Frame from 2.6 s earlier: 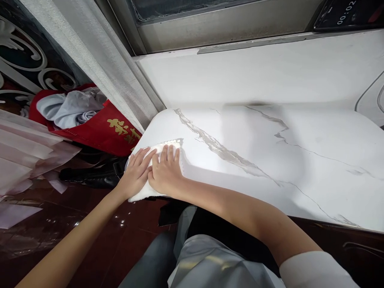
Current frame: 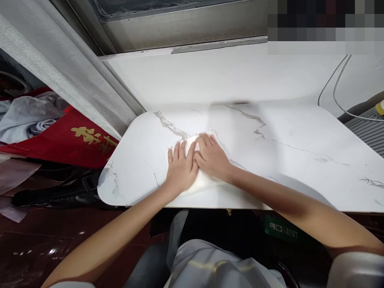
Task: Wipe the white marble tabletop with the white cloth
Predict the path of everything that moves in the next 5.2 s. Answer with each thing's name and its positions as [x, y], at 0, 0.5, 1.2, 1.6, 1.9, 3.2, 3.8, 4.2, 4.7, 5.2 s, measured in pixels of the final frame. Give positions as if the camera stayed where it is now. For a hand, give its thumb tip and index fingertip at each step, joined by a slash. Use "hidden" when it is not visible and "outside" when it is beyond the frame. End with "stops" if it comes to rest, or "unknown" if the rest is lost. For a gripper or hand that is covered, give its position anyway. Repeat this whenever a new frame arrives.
folded white cloth: [196, 162] [206, 124] [210, 121] [216, 142] [231, 176] [245, 120] [248, 119] [260, 151] [291, 188] [294, 152]
left hand: [195, 158]/[195, 144] [205, 119]/[206, 111] [209, 115]/[210, 107] [216, 136]/[216, 125] [234, 172]/[232, 152] [246, 113]/[247, 106] [249, 115]/[249, 107] [267, 146]/[263, 131] [302, 189]/[295, 164] [298, 145]/[296, 132]
right hand: [199, 151]/[195, 144] [209, 114]/[206, 111] [213, 111]/[210, 107] [219, 132]/[217, 123] [234, 163]/[230, 148] [249, 109]/[244, 107] [252, 110]/[247, 106] [268, 140]/[260, 129] [299, 178]/[287, 157] [297, 138]/[287, 129]

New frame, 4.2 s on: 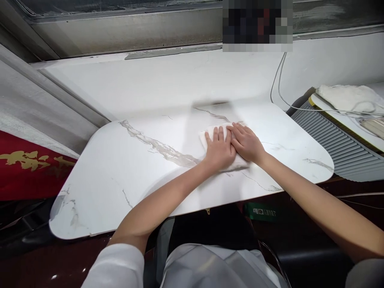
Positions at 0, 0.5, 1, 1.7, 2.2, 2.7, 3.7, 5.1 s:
folded white cloth: [228, 148] [255, 178] [256, 145] [246, 115] [245, 113] [257, 122] [298, 170] [262, 115]
left hand: [232, 144]/[228, 129] [262, 178]/[255, 156] [256, 139]/[255, 127] [249, 107]/[249, 102] [249, 105]/[248, 99] [259, 117]/[256, 108] [307, 168]/[297, 149] [264, 108]/[264, 101]
right hand: [233, 138]/[226, 128] [259, 168]/[249, 151] [255, 133]/[248, 125] [250, 105]/[244, 101] [250, 102]/[243, 99] [260, 114]/[252, 107] [303, 161]/[287, 146] [265, 104]/[258, 100]

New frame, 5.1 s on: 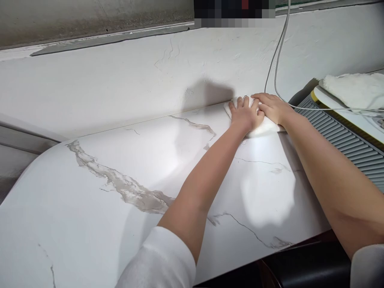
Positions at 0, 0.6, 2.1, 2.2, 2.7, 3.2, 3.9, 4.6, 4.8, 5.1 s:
folded white cloth: [256, 118] [264, 141] [235, 123] [234, 121] [233, 118] [236, 143] [229, 211] [204, 139] [201, 128] [199, 124]
left hand: [258, 111]/[257, 101] [267, 138]/[263, 122] [232, 113]/[235, 106] [231, 111]/[234, 104] [231, 107]/[233, 101] [236, 132]/[236, 121] [232, 203]/[230, 175] [199, 132]/[203, 120] [194, 120]/[199, 110] [193, 118]/[197, 108]
right hand: [258, 105]/[249, 99] [268, 130]/[257, 118] [240, 112]/[232, 105] [239, 110]/[231, 103] [237, 107]/[230, 100] [242, 132]/[235, 119] [234, 203]/[228, 172] [206, 132]/[204, 119] [202, 119]/[199, 109] [201, 116]/[198, 106]

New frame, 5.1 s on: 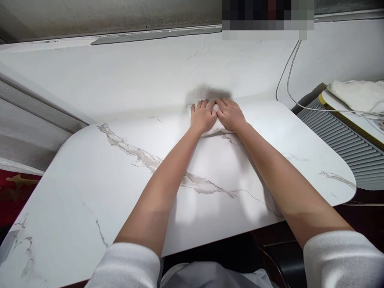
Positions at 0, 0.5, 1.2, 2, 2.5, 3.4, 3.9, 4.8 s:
folded white cloth: [215, 118] [215, 156] [209, 202] [180, 127] [180, 129] [170, 222] [153, 162] [150, 131]
left hand: [212, 111]/[214, 103] [214, 147]/[214, 132] [209, 193]/[208, 170] [176, 120]/[177, 110] [175, 123]/[175, 112] [167, 215]/[167, 187] [147, 156]/[148, 142] [143, 127]/[145, 116]
right hand: [218, 110]/[215, 102] [219, 148]/[216, 133] [212, 195]/[203, 168] [181, 120]/[179, 111] [181, 123]/[177, 113] [173, 217]/[167, 188] [153, 157]/[149, 142] [150, 127]/[147, 117]

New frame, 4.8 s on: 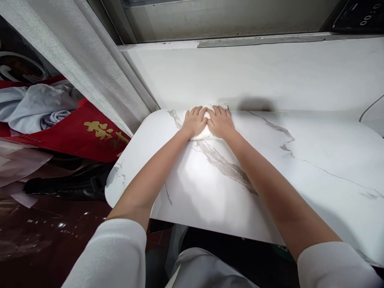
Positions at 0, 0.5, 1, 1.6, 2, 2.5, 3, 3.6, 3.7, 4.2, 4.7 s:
folded white cloth: [206, 123] [191, 157] [167, 199] [168, 140] [175, 123] [176, 120] [157, 121] [153, 147] [152, 154] [136, 194] [150, 197]
left hand: [204, 118]/[206, 109] [188, 152]/[190, 139] [163, 193]/[168, 172] [166, 134]/[169, 126] [173, 117]/[175, 110] [173, 112]/[176, 105] [155, 115]/[158, 109] [154, 141]/[157, 130] [151, 148]/[154, 136] [131, 188]/[137, 169] [148, 189]/[152, 170]
right hand: [210, 119]/[207, 110] [191, 155]/[192, 140] [164, 201]/[168, 173] [169, 137]/[168, 126] [176, 118]/[174, 110] [175, 114]/[175, 106] [157, 117]/[158, 109] [156, 145]/[157, 131] [153, 152]/[154, 137] [133, 197]/[136, 172] [149, 200]/[150, 173]

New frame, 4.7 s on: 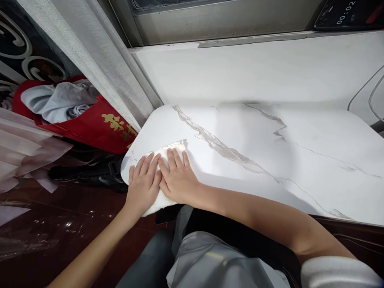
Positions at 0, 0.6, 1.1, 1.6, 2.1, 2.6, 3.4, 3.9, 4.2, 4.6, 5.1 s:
folded white cloth: [160, 177] [184, 122] [190, 113] [190, 118] [189, 162] [198, 166] [218, 114] [220, 118] [226, 140] [235, 176] [245, 160]
left hand: [157, 169]/[160, 155] [182, 116]/[184, 110] [189, 107]/[191, 102] [189, 113]/[191, 106] [186, 157]/[187, 144] [195, 159]/[195, 146] [217, 106]/[219, 101] [219, 112]/[218, 105] [225, 133]/[224, 123] [236, 168]/[235, 152] [245, 153]/[244, 140]
right hand: [159, 178]/[159, 157] [187, 117]/[184, 110] [193, 108]/[191, 102] [192, 116]/[192, 108] [189, 163]/[188, 146] [199, 161]/[196, 150] [223, 105]/[218, 101] [224, 111]/[221, 104] [230, 134]/[226, 123] [240, 171]/[236, 153] [250, 154]/[244, 140]

